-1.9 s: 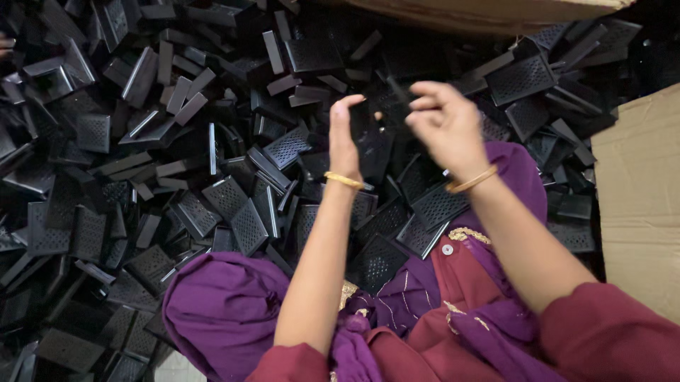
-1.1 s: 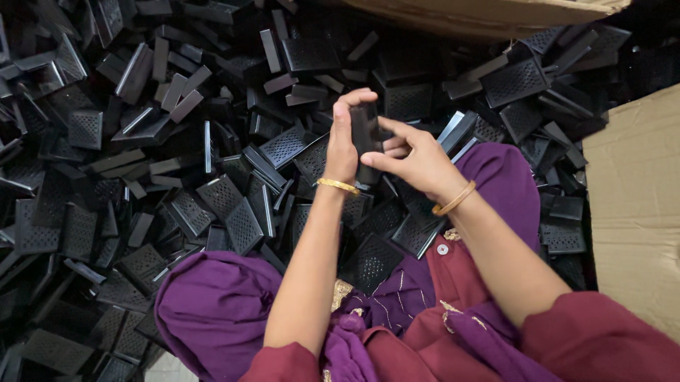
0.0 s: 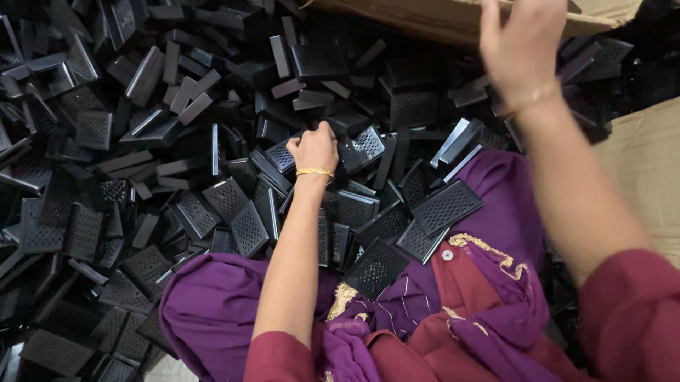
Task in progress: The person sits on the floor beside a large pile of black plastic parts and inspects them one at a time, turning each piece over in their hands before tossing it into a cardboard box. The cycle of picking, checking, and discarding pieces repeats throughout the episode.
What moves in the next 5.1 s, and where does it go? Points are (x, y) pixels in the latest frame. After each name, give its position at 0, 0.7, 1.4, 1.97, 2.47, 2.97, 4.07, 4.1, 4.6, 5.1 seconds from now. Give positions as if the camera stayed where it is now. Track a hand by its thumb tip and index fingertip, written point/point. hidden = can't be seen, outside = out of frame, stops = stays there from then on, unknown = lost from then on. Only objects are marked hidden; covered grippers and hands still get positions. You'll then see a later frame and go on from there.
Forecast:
black perforated plastic case: (338, 143) (355, 138) (356, 135) (349, 156) (341, 132) hidden hidden hidden hidden hidden
black perforated plastic shell: hidden hidden hidden (353, 206) (353, 206) (356, 196) (312, 149) (317, 148) (332, 135) (335, 136)
black perforated plastic shell: hidden hidden hidden (361, 150) (361, 150) (361, 150) (363, 145) (359, 139) (343, 133) (342, 137)
left hand: (332, 141)/(329, 135) (311, 113)/(336, 107) (317, 108)/(350, 92) (312, 99)/(344, 117) (281, 103)/(319, 104) (353, 183)/(358, 168) (274, 124)/(305, 107) (276, 124)/(307, 107) (296, 119)/(323, 98) (303, 118)/(326, 101)
right hand: (492, 13)/(498, 16) (366, 162)/(378, 132) (362, 174)/(370, 127) (372, 183)/(361, 152) (369, 150)/(373, 122) (474, 33)/(459, 28) (386, 146)/(379, 129) (382, 141)/(377, 123) (344, 156)/(353, 115) (347, 156)/(346, 117)

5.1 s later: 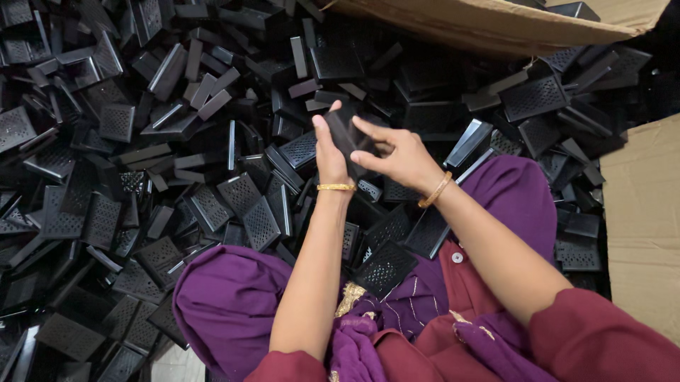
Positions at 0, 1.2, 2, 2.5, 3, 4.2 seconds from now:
black plastic case: hidden (344, 160) (362, 143) (361, 145) (349, 167) hidden
left hand: (315, 119)/(338, 103) (358, 169)/(334, 135) (323, 124)/(349, 116) (321, 121)/(349, 106) (298, 114)/(335, 135) (369, 141)/(362, 116)
right hand: (357, 158)/(358, 119) (525, 7)/(527, 3) (365, 166)/(380, 145) (363, 179)/(371, 139) (366, 188)/(360, 161) (533, 21)/(535, 11)

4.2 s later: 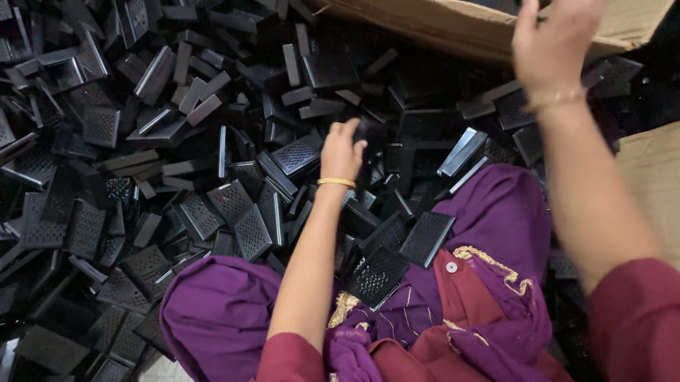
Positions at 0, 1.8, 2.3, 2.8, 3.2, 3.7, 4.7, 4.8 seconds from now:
black perforated plastic case: hidden (363, 166) (362, 156) (324, 149) (343, 156) (350, 161) (347, 167) (349, 169)
left hand: (363, 143)/(356, 118) (354, 174)/(356, 160) (337, 150)/(337, 137) (288, 128)/(314, 117) (307, 129)/(334, 123) (319, 131)/(342, 119) (322, 134)/(349, 118) (322, 130)/(350, 130)

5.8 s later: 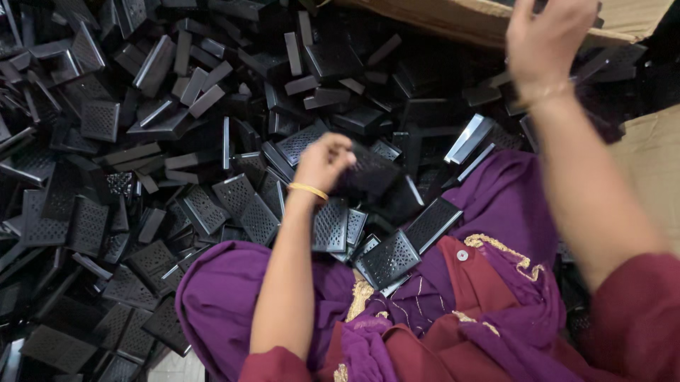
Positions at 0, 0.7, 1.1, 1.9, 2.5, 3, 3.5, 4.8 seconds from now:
black perforated plastic shell: (369, 173) (323, 126) (336, 142) (338, 148) (334, 173) (330, 137) hidden hidden
black plastic shell: hidden (390, 127) (347, 135) (345, 145) (338, 173) (334, 138) hidden hidden
left hand: (350, 160)/(346, 146) (324, 144)/(319, 112) (324, 130)/(328, 113) (317, 128)/(327, 103) (292, 123)/(326, 140) (270, 127)/(297, 125) (297, 126)/(301, 118) (255, 118)/(252, 94)
right hand: (532, 3)/outside (400, 139)/(405, 115) (347, 158)/(355, 139) (343, 162)/(353, 130) (347, 182)/(335, 162) (358, 149)/(354, 120) (409, 37)/(398, 30) (347, 230)/(327, 194)

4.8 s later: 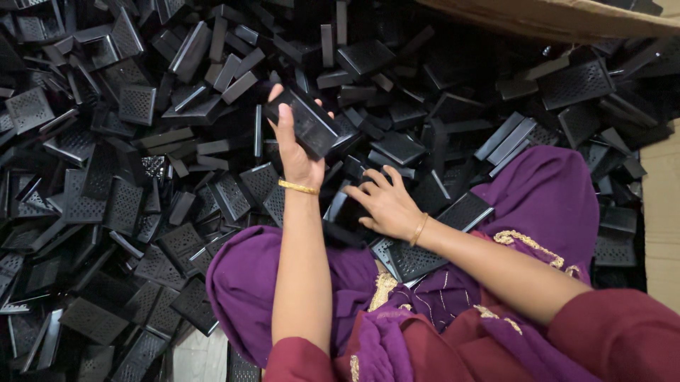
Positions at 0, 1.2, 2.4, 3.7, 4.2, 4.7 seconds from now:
black perforated plastic case: (303, 121) (278, 140) (339, 132) (337, 159) (377, 34) hidden
left hand: (280, 107)/(277, 84) (227, 133)/(253, 109) (309, 120)/(324, 99) (315, 126)/(323, 125) (267, 131)/(275, 120) (342, 143)/(336, 121)
right hand: (364, 223)/(346, 186) (358, 175)/(352, 167) (339, 145)/(351, 109) (340, 165)/(332, 145) (421, 66)/(414, 47) (472, 29)/(475, 8)

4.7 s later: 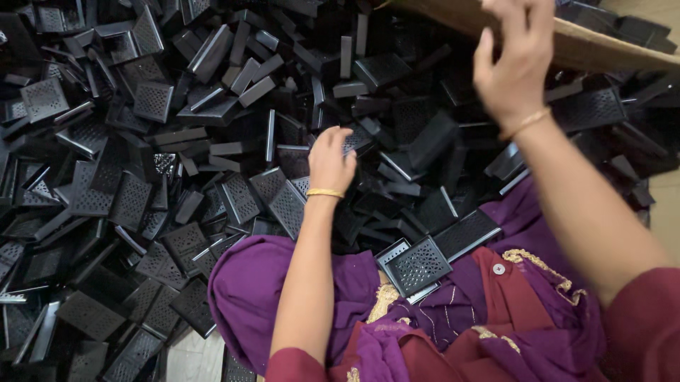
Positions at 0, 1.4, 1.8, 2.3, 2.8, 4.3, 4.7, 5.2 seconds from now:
black perforated plastic case: (351, 141) (346, 148) (343, 155) (354, 155) (351, 152) hidden hidden hidden
black perforated plastic shell: hidden (279, 137) (279, 137) (279, 137) (279, 137) (282, 136) (258, 139) (256, 146)
left hand: (348, 150)/(344, 128) (322, 131)/(317, 107) (317, 133)/(330, 118) (322, 138)/(336, 119) (325, 138)/(341, 112) (278, 146)/(265, 130) (267, 158)/(236, 128) (216, 155)/(222, 119)
right hand: (485, 48)/(490, 28) (493, 5)/(494, 9) (349, 170)/(351, 142) (346, 173)/(354, 122) (347, 165)/(363, 117) unknown

